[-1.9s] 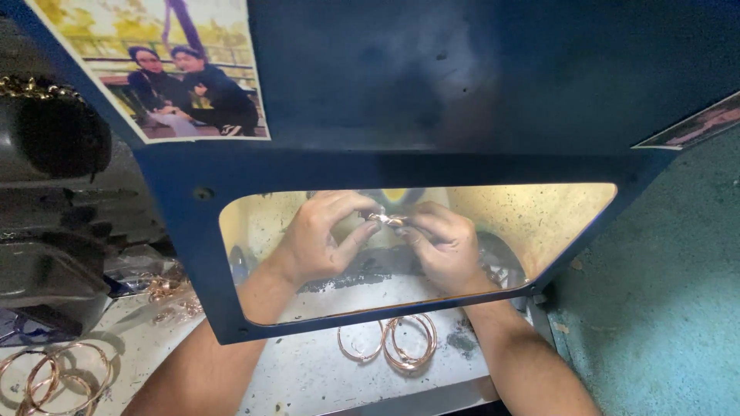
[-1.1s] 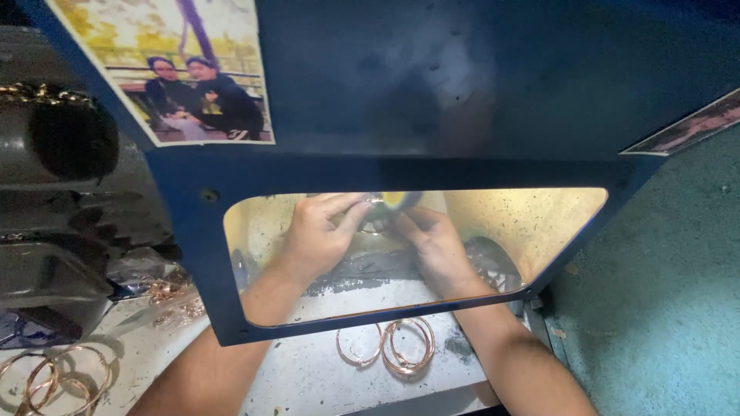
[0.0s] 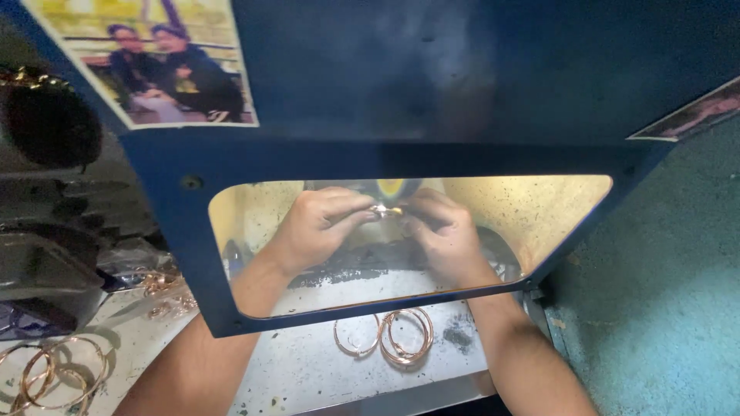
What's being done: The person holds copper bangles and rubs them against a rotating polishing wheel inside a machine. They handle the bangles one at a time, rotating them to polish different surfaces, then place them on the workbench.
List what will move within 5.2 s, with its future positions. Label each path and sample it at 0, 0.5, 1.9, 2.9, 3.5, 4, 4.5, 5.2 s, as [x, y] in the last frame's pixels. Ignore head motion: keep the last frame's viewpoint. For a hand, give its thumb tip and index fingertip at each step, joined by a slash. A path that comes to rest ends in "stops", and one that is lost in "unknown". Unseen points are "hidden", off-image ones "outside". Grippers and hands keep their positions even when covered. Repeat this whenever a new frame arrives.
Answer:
copper bangle: [385, 211] [385, 204] [328, 191] [381, 206] [374, 204] [369, 206] [381, 206] [372, 203]
left hand: [371, 213]/[384, 206] [368, 198]/[383, 193] [354, 186]/[352, 176] [372, 205]/[382, 197] [363, 194]/[376, 187] [362, 192]/[374, 186] [365, 201]/[376, 190] [365, 190]/[369, 182]
right hand: [400, 215]/[393, 204] [397, 201]/[386, 189] [388, 207]/[383, 207] [392, 209]/[382, 195] [383, 202]/[374, 201] [380, 205]/[375, 206] [396, 211]/[389, 198] [393, 203]/[385, 199]

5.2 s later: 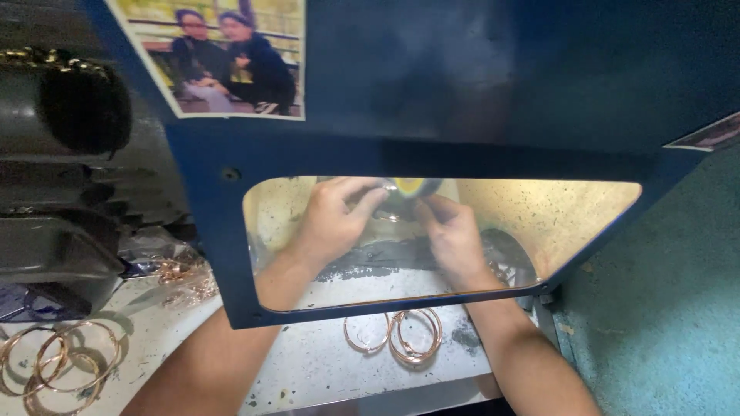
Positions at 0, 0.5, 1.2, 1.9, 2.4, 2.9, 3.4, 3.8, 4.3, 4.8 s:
copper bangle: [391, 202] [389, 201] [401, 202] [391, 201] [390, 204] [387, 201] [393, 204] [403, 214] [402, 211] [393, 207]
left hand: [387, 189]/[391, 181] [380, 186]/[385, 178] [387, 196]/[397, 189] [385, 184]/[388, 179] [384, 189]/[390, 181] [382, 191]/[392, 186] [387, 188]/[396, 184] [398, 217]/[402, 203] [398, 214]/[404, 209] [391, 207]/[396, 189]
right hand: [411, 203]/[403, 199] [402, 204]/[394, 199] [417, 204]/[408, 192] [406, 202]/[394, 204] [406, 208]/[398, 203] [404, 203]/[394, 198] [403, 206]/[391, 204] [416, 226]/[414, 213] [423, 209]/[414, 207] [406, 213]/[404, 206]

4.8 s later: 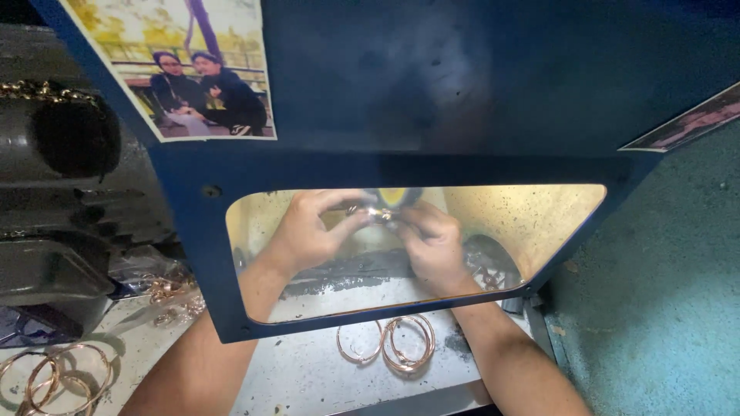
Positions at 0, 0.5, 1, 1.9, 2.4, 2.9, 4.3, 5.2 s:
left hand: [372, 216]/[376, 198] [374, 202]/[375, 195] [379, 202]/[379, 193] [374, 221]/[380, 209] [375, 214]/[378, 201] [381, 207]/[381, 200] [368, 203]/[376, 198] [378, 221]/[385, 211]
right hand: [390, 221]/[387, 213] [386, 207]/[374, 201] [389, 205]/[375, 207] [398, 222]/[391, 214] [402, 217]/[394, 208] [392, 208]/[382, 210] [389, 208]/[379, 211] [403, 218]/[399, 215]

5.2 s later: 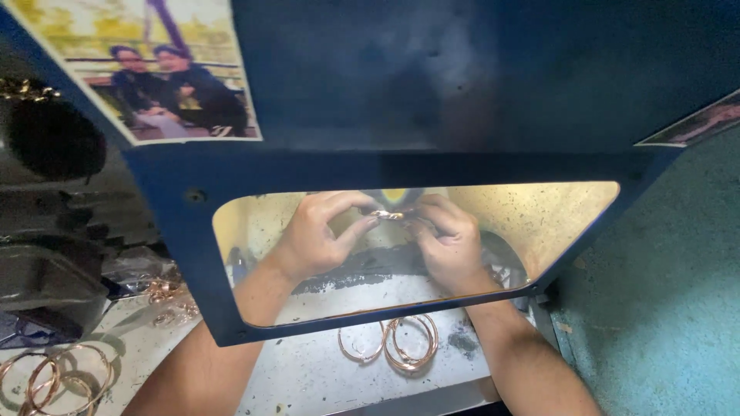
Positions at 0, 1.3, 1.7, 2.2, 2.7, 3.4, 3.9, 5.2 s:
copper bangle: [388, 216] [389, 220] [387, 219] [383, 210] [381, 213] [389, 215] [381, 205] [357, 212]
left hand: [378, 219]/[385, 209] [380, 221]/[385, 215] [379, 227]/[383, 219] [375, 208]/[375, 198] [378, 204]/[379, 197] [377, 216]/[386, 205] [367, 207]/[373, 196] [369, 217]/[373, 201]
right hand: [405, 215]/[400, 212] [406, 224]/[402, 218] [405, 219]/[401, 216] [400, 208]/[391, 207] [389, 204]/[378, 207] [410, 212]/[400, 207] [396, 205]/[386, 199] [386, 222]/[391, 209]

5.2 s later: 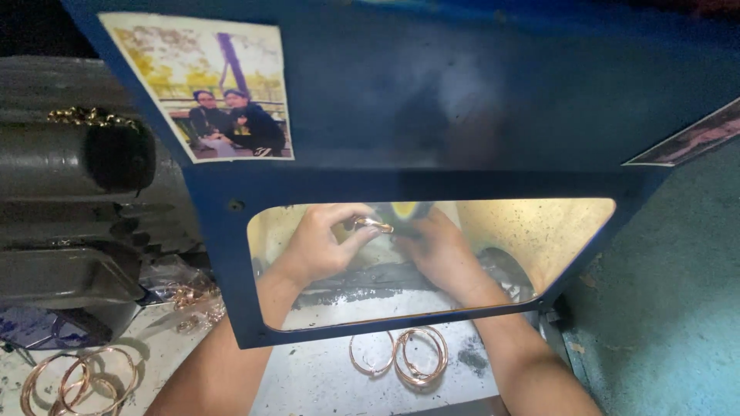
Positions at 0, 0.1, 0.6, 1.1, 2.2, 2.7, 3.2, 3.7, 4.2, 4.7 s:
copper bangle: [369, 225] [368, 221] [344, 212] [346, 215] [397, 223] [384, 222] [394, 229] [390, 222] stops
left hand: [380, 230]/[383, 215] [378, 230]/[378, 214] [366, 204]/[358, 191] [369, 207]/[362, 194] [389, 223]/[390, 207] [374, 217]/[379, 206] [386, 227]/[391, 211] [383, 219]/[385, 207] [376, 217]/[381, 200] [377, 211]/[383, 203]
right hand: [396, 236]/[401, 224] [399, 242]/[396, 225] [387, 247]/[398, 225] [396, 225]/[408, 212] [409, 218]/[402, 216] [398, 222]/[393, 214] [408, 232]/[405, 228] [403, 221]/[395, 214] [402, 228]/[395, 215] [397, 219]/[390, 215]

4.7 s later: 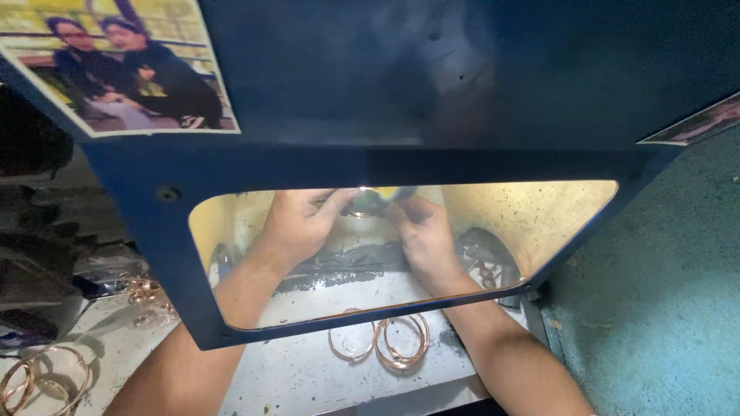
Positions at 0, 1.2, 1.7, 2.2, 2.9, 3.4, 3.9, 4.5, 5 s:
copper bangle: [365, 202] [371, 207] [377, 214] [370, 210] [369, 207] [372, 211] [381, 215] [373, 209] [371, 209]
left hand: [358, 192]/[364, 182] [362, 196]/[372, 190] [366, 224]/[376, 204] [360, 209]/[365, 196] [367, 192]/[367, 189] [366, 196]/[373, 191] [368, 215]/[379, 204] [368, 200]/[374, 193] [367, 195]/[375, 192]
right hand: [379, 200]/[372, 196] [389, 205]/[378, 202] [395, 217]/[390, 214] [388, 211]/[382, 198] [383, 204]/[374, 203] [386, 206]/[377, 200] [398, 218]/[393, 206] [389, 208]/[378, 198] [386, 205]/[377, 200]

